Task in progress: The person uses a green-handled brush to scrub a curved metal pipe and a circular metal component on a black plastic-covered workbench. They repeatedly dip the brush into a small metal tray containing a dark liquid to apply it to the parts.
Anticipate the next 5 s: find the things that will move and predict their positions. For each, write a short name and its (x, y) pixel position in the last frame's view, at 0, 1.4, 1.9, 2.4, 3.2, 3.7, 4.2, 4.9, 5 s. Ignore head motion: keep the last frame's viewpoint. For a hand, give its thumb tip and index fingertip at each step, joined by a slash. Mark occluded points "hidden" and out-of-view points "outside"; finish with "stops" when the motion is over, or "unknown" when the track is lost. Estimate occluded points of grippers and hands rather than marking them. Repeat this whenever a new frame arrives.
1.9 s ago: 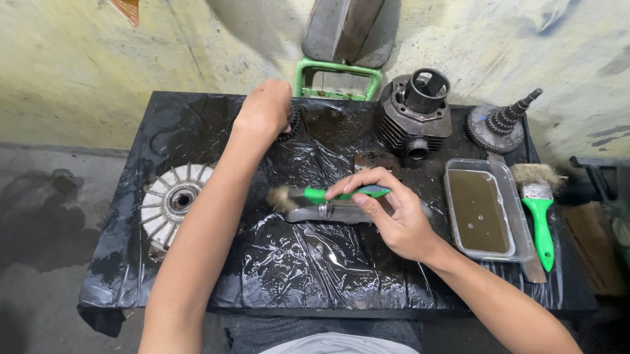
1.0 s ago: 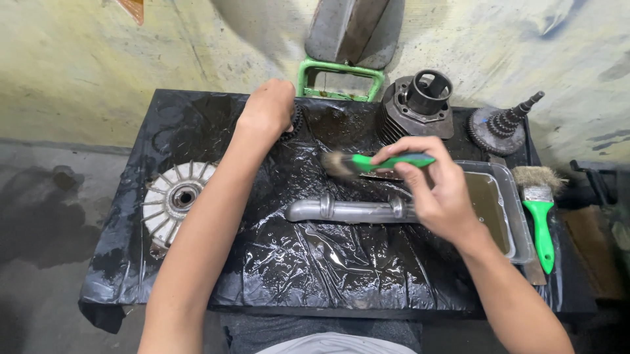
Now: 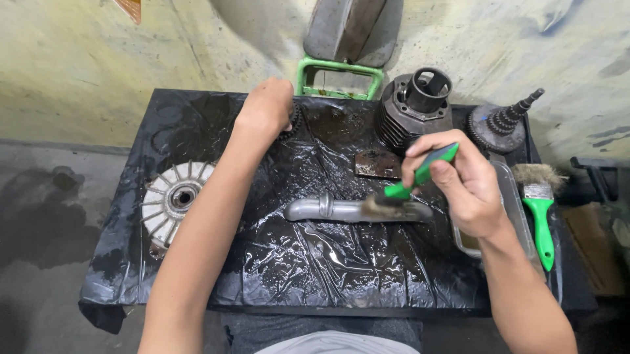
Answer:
green-handled paintbrush: (409, 184) (420, 211) (448, 214) (489, 191) (468, 174) (474, 172) (442, 193) (388, 198) (406, 189)
right hand: (434, 160)/(411, 150) (424, 199)/(428, 182) (462, 197)/(473, 183) (506, 162)/(519, 150) (468, 140)/(472, 131) (487, 136)/(498, 128) (450, 165)/(451, 156) (402, 183)/(407, 176) (425, 173)/(428, 168)

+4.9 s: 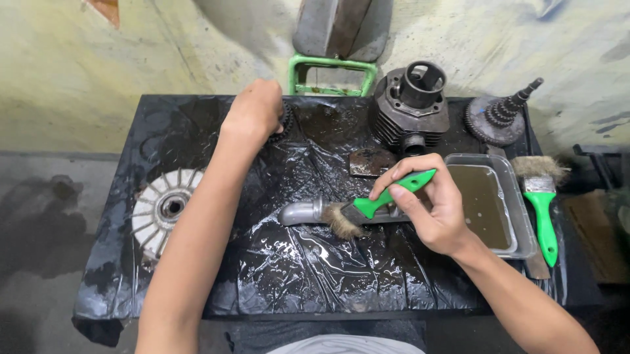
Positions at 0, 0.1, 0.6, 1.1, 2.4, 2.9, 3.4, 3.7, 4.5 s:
green-handled paintbrush: (378, 203) (396, 192) (370, 208) (328, 184) (406, 171) (443, 202) (423, 201) (415, 201) (404, 205)
right hand: (392, 186)/(397, 178) (415, 175)/(418, 169) (380, 196)/(377, 182) (337, 160)/(337, 151) (408, 143)/(404, 121) (378, 215)/(373, 197) (371, 234)/(373, 210) (368, 232)/(370, 209) (359, 229)/(355, 212)

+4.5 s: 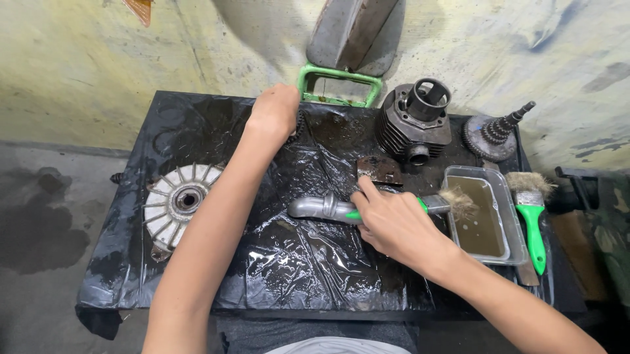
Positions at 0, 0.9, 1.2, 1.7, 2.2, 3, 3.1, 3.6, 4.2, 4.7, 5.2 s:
green-handled paintbrush: (413, 207) (421, 224) (406, 194) (426, 230) (396, 205) (422, 217) (415, 215) (402, 220) (405, 212) (417, 190) (416, 184)
curved silver metal pipe: (360, 213) (359, 217) (360, 218) (360, 244) (339, 237) (344, 235) (343, 235) (345, 232) (357, 220) (359, 210) (357, 210)
left hand: (290, 123)/(285, 119) (277, 115)/(288, 118) (278, 117)/(287, 117) (289, 118)/(287, 113) (289, 121)/(286, 117) (291, 124)/(288, 112) (291, 126)/(288, 113) (290, 114)/(288, 112) stops
right hand: (369, 228)/(366, 212) (363, 242)/(365, 216) (371, 226)/(365, 208) (377, 241)/(363, 233) (337, 236)/(337, 228) (344, 221)/(365, 216) (334, 224)/(367, 223) (331, 234)/(360, 213) (344, 228)/(365, 203) (365, 228)/(359, 200) (364, 228)/(359, 196)

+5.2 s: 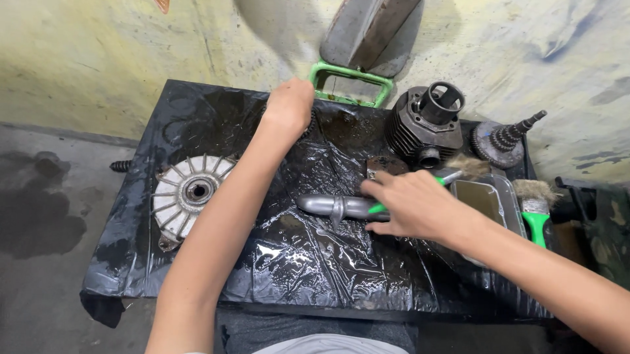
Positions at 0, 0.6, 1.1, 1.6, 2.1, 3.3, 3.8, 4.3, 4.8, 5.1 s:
green-handled paintbrush: (428, 186) (412, 210) (443, 213) (414, 197) (421, 182) (434, 179) (424, 184) (417, 167) (426, 176) (425, 173)
left hand: (300, 107)/(300, 108) (289, 112)/(298, 111) (289, 114)/(296, 109) (290, 118)/(296, 113) (295, 125)/(295, 112) (300, 129)/(297, 111) stops
right hand: (374, 227)/(370, 196) (429, 205)/(413, 208) (458, 206)/(464, 206) (425, 193)/(423, 190) (429, 168)/(420, 172) (460, 148)/(444, 150) (449, 163)/(435, 167) (450, 150)/(437, 150) (457, 150)/(450, 158) (454, 141)/(445, 141)

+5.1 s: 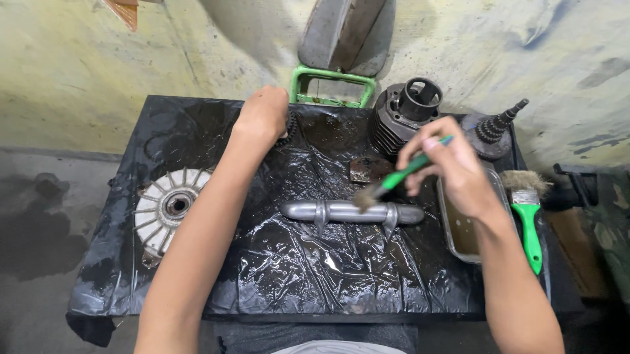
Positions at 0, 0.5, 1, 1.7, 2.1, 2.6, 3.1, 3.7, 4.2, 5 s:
green-handled paintbrush: (402, 174) (396, 170) (411, 187) (415, 180) (347, 191) (332, 217) (380, 189) (385, 205) (418, 174) (399, 177)
right hand: (427, 140)/(419, 139) (436, 139)/(428, 131) (438, 154)/(433, 148) (444, 152)/(440, 145) (383, 186)/(374, 173) (355, 210)/(336, 177) (416, 160)/(397, 138) (388, 178)/(375, 160) (448, 135)/(442, 114) (420, 144)/(414, 125)

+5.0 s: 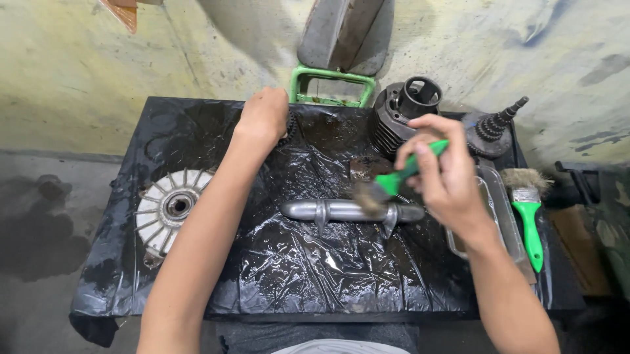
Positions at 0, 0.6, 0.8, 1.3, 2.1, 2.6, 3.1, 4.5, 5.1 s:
green-handled paintbrush: (399, 176) (389, 179) (378, 177) (409, 178) (450, 175) (448, 174) (461, 173) (464, 178) (463, 188)
left hand: (282, 127)/(276, 118) (282, 126)/(276, 118) (282, 125)/(276, 117) (283, 126)/(276, 119) (270, 118)/(280, 115) (272, 126)/(278, 116) stops
right hand: (419, 143)/(413, 123) (405, 164)/(395, 167) (405, 159)/(393, 169) (434, 148)/(427, 159) (476, 141)/(474, 145) (477, 145)/(475, 150) (490, 148)/(486, 148) (489, 152)/(482, 145) (478, 161)/(465, 159)

